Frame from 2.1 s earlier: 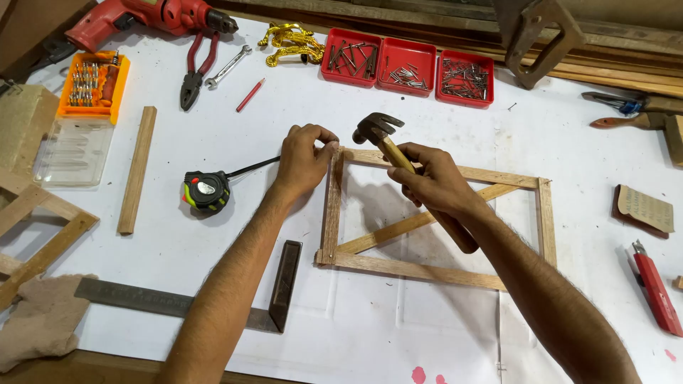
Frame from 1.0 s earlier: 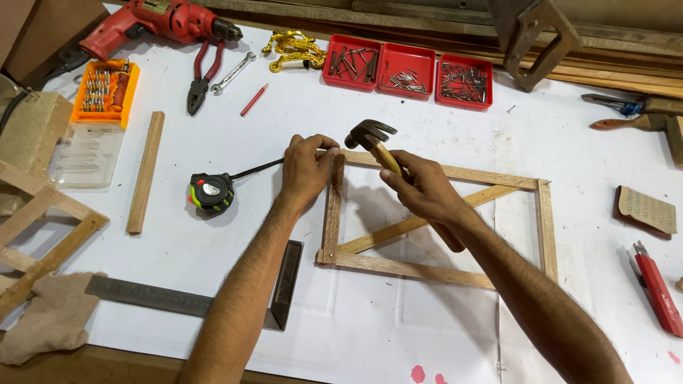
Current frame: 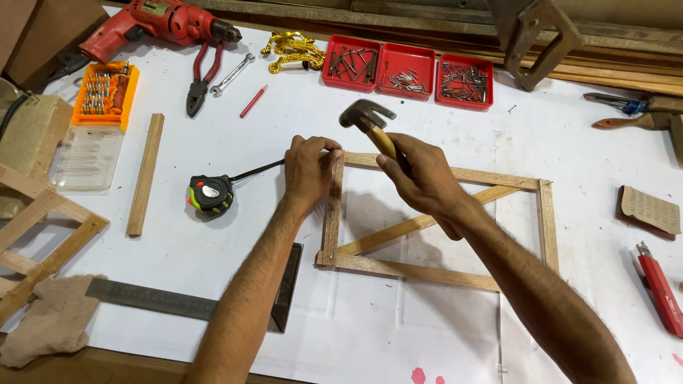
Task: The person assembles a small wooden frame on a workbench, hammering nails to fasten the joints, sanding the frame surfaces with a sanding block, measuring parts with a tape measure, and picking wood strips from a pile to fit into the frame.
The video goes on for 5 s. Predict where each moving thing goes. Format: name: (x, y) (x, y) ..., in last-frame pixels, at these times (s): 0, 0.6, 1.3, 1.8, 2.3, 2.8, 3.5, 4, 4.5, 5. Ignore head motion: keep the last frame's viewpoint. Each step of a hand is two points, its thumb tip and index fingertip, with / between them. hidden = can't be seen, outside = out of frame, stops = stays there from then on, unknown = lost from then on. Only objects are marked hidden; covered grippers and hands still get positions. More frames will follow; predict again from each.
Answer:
claw hammer with wooden handle: (400, 166) (395, 168) (389, 168) (387, 166) (390, 163) (386, 165) (510, 187) (673, 260) (669, 299) (671, 311)
left hand: (340, 152)/(336, 153) (340, 151)/(338, 152) (340, 151)/(336, 150) (339, 151)/(337, 149) (339, 152)/(337, 150) (338, 152)/(336, 150) (377, 143)/(373, 123) (623, 235)/(626, 196) (604, 266)/(599, 249) (633, 230)/(639, 212)
right hand: (380, 158)/(381, 141) (376, 159)/(376, 142) (372, 162)/(371, 141) (372, 159)/(372, 142) (374, 154)/(375, 134) (372, 157)/(371, 133) (481, 174)/(484, 155) (644, 241)/(650, 226) (644, 288)/(660, 272) outside

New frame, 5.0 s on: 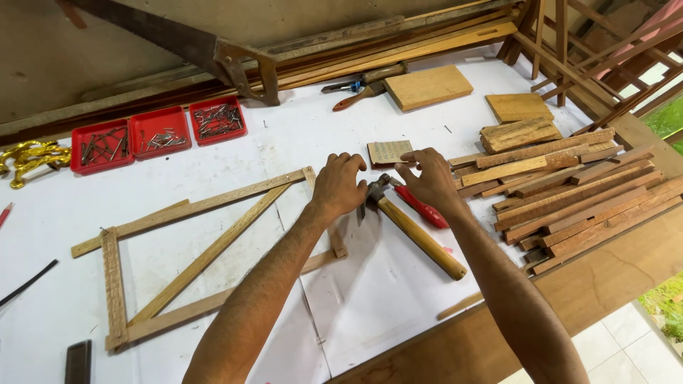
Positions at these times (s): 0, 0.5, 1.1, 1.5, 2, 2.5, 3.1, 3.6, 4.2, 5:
folded piece of sandpaper: (390, 154) (394, 156) (388, 120) (315, 154) (268, 194) (311, 196) (317, 217) (316, 212) (322, 228) (314, 212)
wooden frame with diagonal brace: (221, 245) (221, 245) (221, 245) (221, 245) (221, 245) (221, 245) (221, 245) (227, 265) (224, 260) (222, 255)
left hand: (364, 184)/(362, 170) (375, 171)/(375, 132) (372, 125)/(364, 111) (297, 189)/(297, 174) (259, 225)/(264, 212) (292, 211)/(288, 192) (322, 243)/(316, 218) (315, 237)/(314, 216) (320, 260)/(318, 233) (315, 238)/(311, 218)
right hand: (397, 169)/(403, 162) (395, 162)/(414, 133) (397, 125)/(402, 119) (344, 135)/(325, 142) (290, 170)/(272, 177) (331, 198)/(326, 189) (351, 225)/(326, 217) (341, 228)/(325, 210) (353, 238)/(331, 227) (330, 230)/(320, 211)

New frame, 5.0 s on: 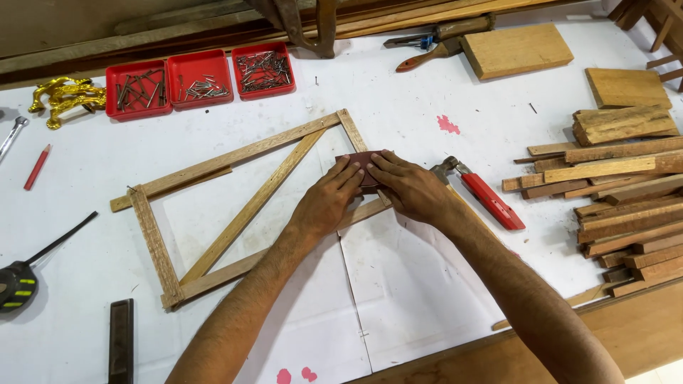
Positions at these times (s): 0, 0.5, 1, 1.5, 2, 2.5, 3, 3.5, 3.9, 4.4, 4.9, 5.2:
folded piece of sandpaper: (363, 169) (361, 188) (353, 169) (369, 192) (356, 169) (372, 182) (366, 194) (361, 182) (399, 119) (413, 125) stops
wooden frame with diagonal brace: (261, 203) (260, 218) (261, 224) (257, 219) (259, 228) (263, 218) stops
left hand: (361, 197)/(359, 175) (369, 214)/(359, 178) (376, 221)/(344, 171) (364, 215)/(359, 200) (369, 219)/(347, 172) (363, 206)/(364, 188) (352, 183)/(357, 189) (343, 170)/(348, 180) (385, 146)/(360, 117) (399, 147)/(384, 117) (316, 167)/(300, 146) (213, 202)/(191, 187)
right hand: (380, 191)/(371, 168) (382, 205)/(369, 180) (370, 187)/(359, 165) (390, 208)/(372, 190) (375, 187)/(362, 166) (392, 192)/(374, 180) (392, 165)/(377, 187) (368, 158)/(375, 181) (431, 129)/(429, 118) (439, 130)/(448, 120) (366, 158)/(376, 146) (276, 188)/(282, 175)

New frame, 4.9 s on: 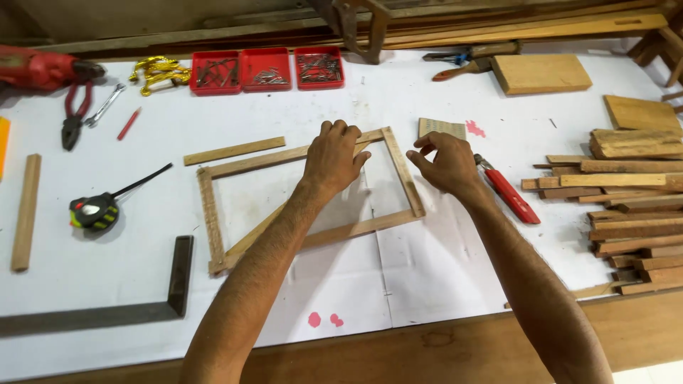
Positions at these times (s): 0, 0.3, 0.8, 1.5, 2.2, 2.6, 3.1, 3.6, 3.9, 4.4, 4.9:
wooden frame with diagonal brace: (306, 196) (306, 196) (315, 194) (315, 187) (315, 173) (305, 165) (322, 143) (330, 131) (331, 131) (320, 167) (329, 188)
thin flat wood strip: (235, 150) (235, 150) (235, 150) (235, 150) (235, 150) (235, 150) (240, 140) (241, 139) (241, 140) (232, 168) (232, 221)
left hand: (367, 157)/(356, 138) (279, 174)/(264, 159) (215, 191)/(197, 189) (276, 185)/(258, 173) (315, 177)/(304, 170) (309, 164)/(298, 159) (325, 143)/(315, 136) (335, 132)/(325, 126) (336, 131)/(326, 125) (325, 169)/(314, 163) (337, 179)/(322, 177)
right hand: (410, 156)/(419, 148) (331, 170)/(336, 161) (275, 166)/(267, 157) (361, 152)/(366, 134) (403, 167)/(413, 145) (391, 147)/(398, 125) (409, 140)/(417, 122) (417, 129)/(427, 113) (418, 128)/(427, 112) (408, 142)/(415, 127) (399, 129)/(402, 119)

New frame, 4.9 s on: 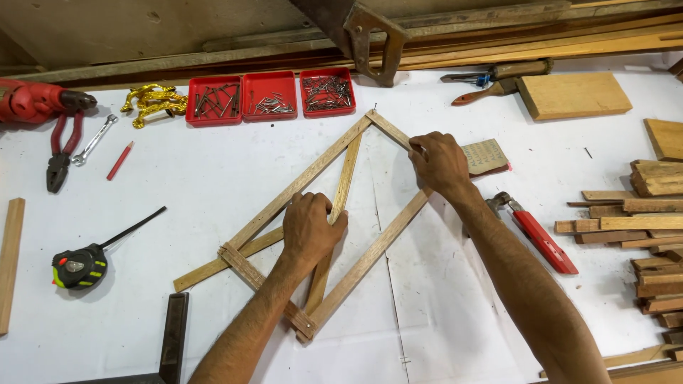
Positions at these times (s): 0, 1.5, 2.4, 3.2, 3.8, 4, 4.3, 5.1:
folded piece of sandpaper: (482, 158) (482, 158) (515, 135) (425, 152) (356, 181) (371, 178) (373, 199) (354, 223)
wooden frame with diagonal brace: (334, 219) (362, 209) stops
left hand: (344, 215)/(327, 213) (461, 163)/(445, 147) (491, 139)/(495, 128) (382, 160)/(380, 172) (333, 206)/(334, 219) (342, 207)/(352, 210) (347, 200)/(348, 190) (350, 245)/(351, 216)
right hand: (410, 155)/(413, 144) (508, 138)/(520, 126) (527, 136)/(537, 134) (444, 138)/(427, 166) (372, 160)/(378, 212) (422, 132)/(389, 182) (401, 167)/(390, 191) (378, 248)/(362, 232)

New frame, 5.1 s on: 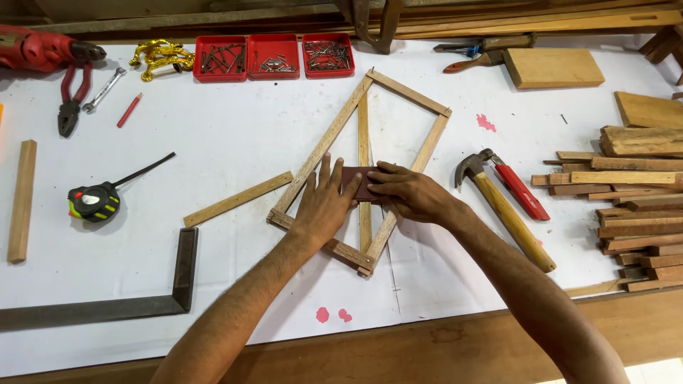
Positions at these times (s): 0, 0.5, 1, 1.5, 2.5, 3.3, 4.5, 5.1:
folded piece of sandpaper: (361, 182) (366, 156) (365, 181) (364, 163) (365, 188) (367, 141) (366, 139) (364, 171)
wooden frame with diagonal brace: (364, 172) (360, 179) (358, 179) (357, 178) (359, 177) (359, 180) (357, 185) (359, 176)
left hand: (357, 203)/(357, 176) (355, 173)/(354, 148) (344, 194)/(353, 173) (345, 177)/(351, 157) (347, 208)/(354, 186) (356, 159)/(357, 142) (356, 165)/(351, 161) (351, 193)/(355, 175)
right hand: (384, 205)/(369, 189) (387, 164)/(370, 160) (377, 196)/(368, 184) (381, 179)/(362, 163) (378, 205)/(362, 188) (386, 157)/(365, 148) (389, 150)/(366, 147) (388, 185)/(365, 178)

